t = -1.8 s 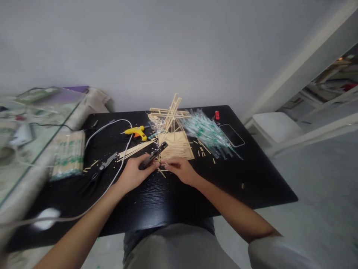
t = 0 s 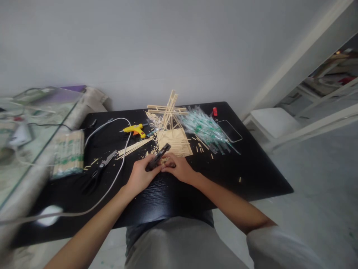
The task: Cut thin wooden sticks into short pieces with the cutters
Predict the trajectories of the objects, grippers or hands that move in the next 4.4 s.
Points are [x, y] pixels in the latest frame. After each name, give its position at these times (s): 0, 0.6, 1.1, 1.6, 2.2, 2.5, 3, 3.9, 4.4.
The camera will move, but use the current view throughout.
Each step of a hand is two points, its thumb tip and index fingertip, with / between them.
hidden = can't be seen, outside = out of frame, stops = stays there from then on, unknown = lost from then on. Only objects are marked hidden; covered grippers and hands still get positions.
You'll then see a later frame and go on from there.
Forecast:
black cutters: [158, 158] [151, 158] [154, 167] [154, 167] [150, 164] [147, 151] [157, 154] [159, 158] [160, 162]
short wooden stick: hidden hidden [160, 161] [160, 161] [158, 157] [163, 159] [170, 161] [167, 163] [169, 171]
left hand: [162, 166]/[159, 164] [148, 166]/[148, 160] [143, 174]/[145, 165] [141, 175]/[142, 170] [140, 171]/[139, 166] [146, 155]/[140, 154] [152, 157]/[149, 161] [156, 160]/[150, 167] [158, 164]/[151, 172]
right hand: [161, 171]/[160, 158] [162, 172]/[160, 156] [162, 172]/[161, 156] [162, 172]/[161, 159] [163, 168]/[163, 155] [168, 164]/[169, 164] [166, 168]/[166, 159] [164, 163]/[166, 162] [166, 172]/[162, 158]

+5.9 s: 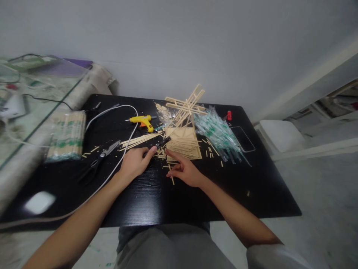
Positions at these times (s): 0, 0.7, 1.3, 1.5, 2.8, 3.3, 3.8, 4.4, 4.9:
short wooden stick: [168, 167] [168, 167] [168, 167] [168, 167] hidden hidden [177, 170] [176, 170] hidden
right hand: [168, 174]/[166, 150] [169, 172]/[168, 162] [171, 167]/[170, 164] [171, 167]/[168, 167] [179, 155]/[179, 156] [178, 155]/[176, 156] [175, 157]/[171, 156] [179, 172]/[181, 172] [179, 157]/[179, 159]

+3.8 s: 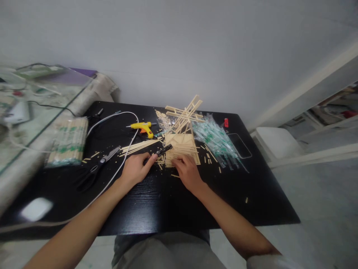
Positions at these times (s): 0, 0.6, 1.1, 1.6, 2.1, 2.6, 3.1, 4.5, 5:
black cutters: [160, 152] [160, 153] [159, 151] [159, 151] [142, 143] [139, 143] [140, 143] [153, 153] [152, 155]
long wooden stick: hidden hidden hidden hidden hidden hidden [145, 145] [173, 185] [178, 182]
left hand: [156, 155]/[148, 167] [156, 155]/[148, 166] [154, 154]/[147, 165] [154, 154]/[148, 165] [139, 150]/[135, 149] [137, 149]/[133, 147] [138, 150]/[133, 149] [156, 160]/[151, 165] [160, 162]/[154, 169]
right hand: [174, 163]/[170, 162] [179, 178]/[180, 178] [178, 163]/[178, 165] [177, 163]/[177, 165] [177, 164]/[177, 167] [177, 165]/[177, 168] [176, 165]/[176, 169] [170, 186]/[162, 177] [170, 180]/[164, 173]

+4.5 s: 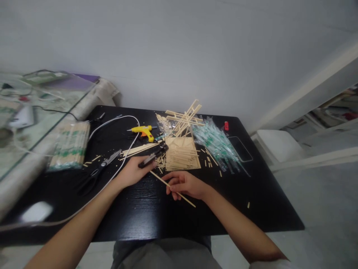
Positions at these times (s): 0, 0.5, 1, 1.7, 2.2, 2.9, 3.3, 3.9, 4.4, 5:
black cutters: [153, 157] [153, 158] [162, 162] [167, 169] [167, 168] [166, 169] [166, 169] [165, 168] [167, 166] [168, 164]
long wooden stick: [173, 189] [178, 186] [187, 186] [188, 188] [188, 189] [188, 190] [188, 191] [188, 187] [190, 185] [190, 184]
left hand: [157, 164]/[152, 169] [161, 165]/[155, 172] [156, 168]/[158, 163] [162, 174]/[163, 170] [163, 173]/[163, 172] [162, 174]/[160, 176] [157, 175]/[157, 177] [158, 174]/[157, 175] [162, 172]/[163, 168] [161, 171]/[160, 166]
right hand: [170, 190]/[162, 181] [171, 184]/[164, 177] [175, 169]/[170, 169] [177, 169]/[176, 172] [177, 169]/[175, 172] [177, 169]/[176, 174] [176, 169]/[173, 172] [176, 170]/[174, 172] [178, 167]/[178, 172] [180, 166]/[179, 169]

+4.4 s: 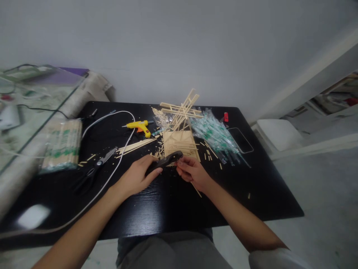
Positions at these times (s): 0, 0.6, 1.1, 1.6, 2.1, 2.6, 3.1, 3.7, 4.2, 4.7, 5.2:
left hand: [160, 168]/[161, 164] [159, 167]/[158, 162] [160, 165]/[152, 167] [157, 164]/[151, 164] [156, 166]/[153, 163] [156, 167]/[153, 166] [156, 165]/[152, 166] [156, 165]/[151, 165] [156, 166]/[153, 163] [156, 165]/[152, 166] [156, 163]/[150, 168]

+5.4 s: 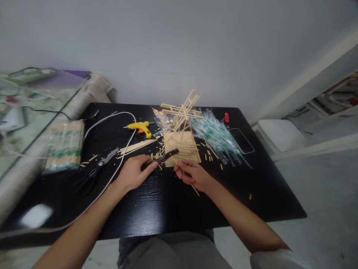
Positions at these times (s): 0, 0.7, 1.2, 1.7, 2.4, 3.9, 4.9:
long wooden stick: [187, 179] [187, 177] [187, 176] [186, 177] [187, 176] [186, 170] [186, 169]
left hand: [157, 162]/[149, 170] [155, 161]/[152, 165] [156, 161]/[151, 155] [155, 160]/[147, 148] [155, 159]/[146, 149] [158, 168]/[155, 160] [159, 167]/[155, 163]
right hand: [178, 163]/[175, 171] [179, 161]/[177, 169] [180, 159]/[179, 167] [176, 163]/[171, 168] [177, 161]/[173, 166] [178, 163]/[172, 159] [178, 164]/[172, 158]

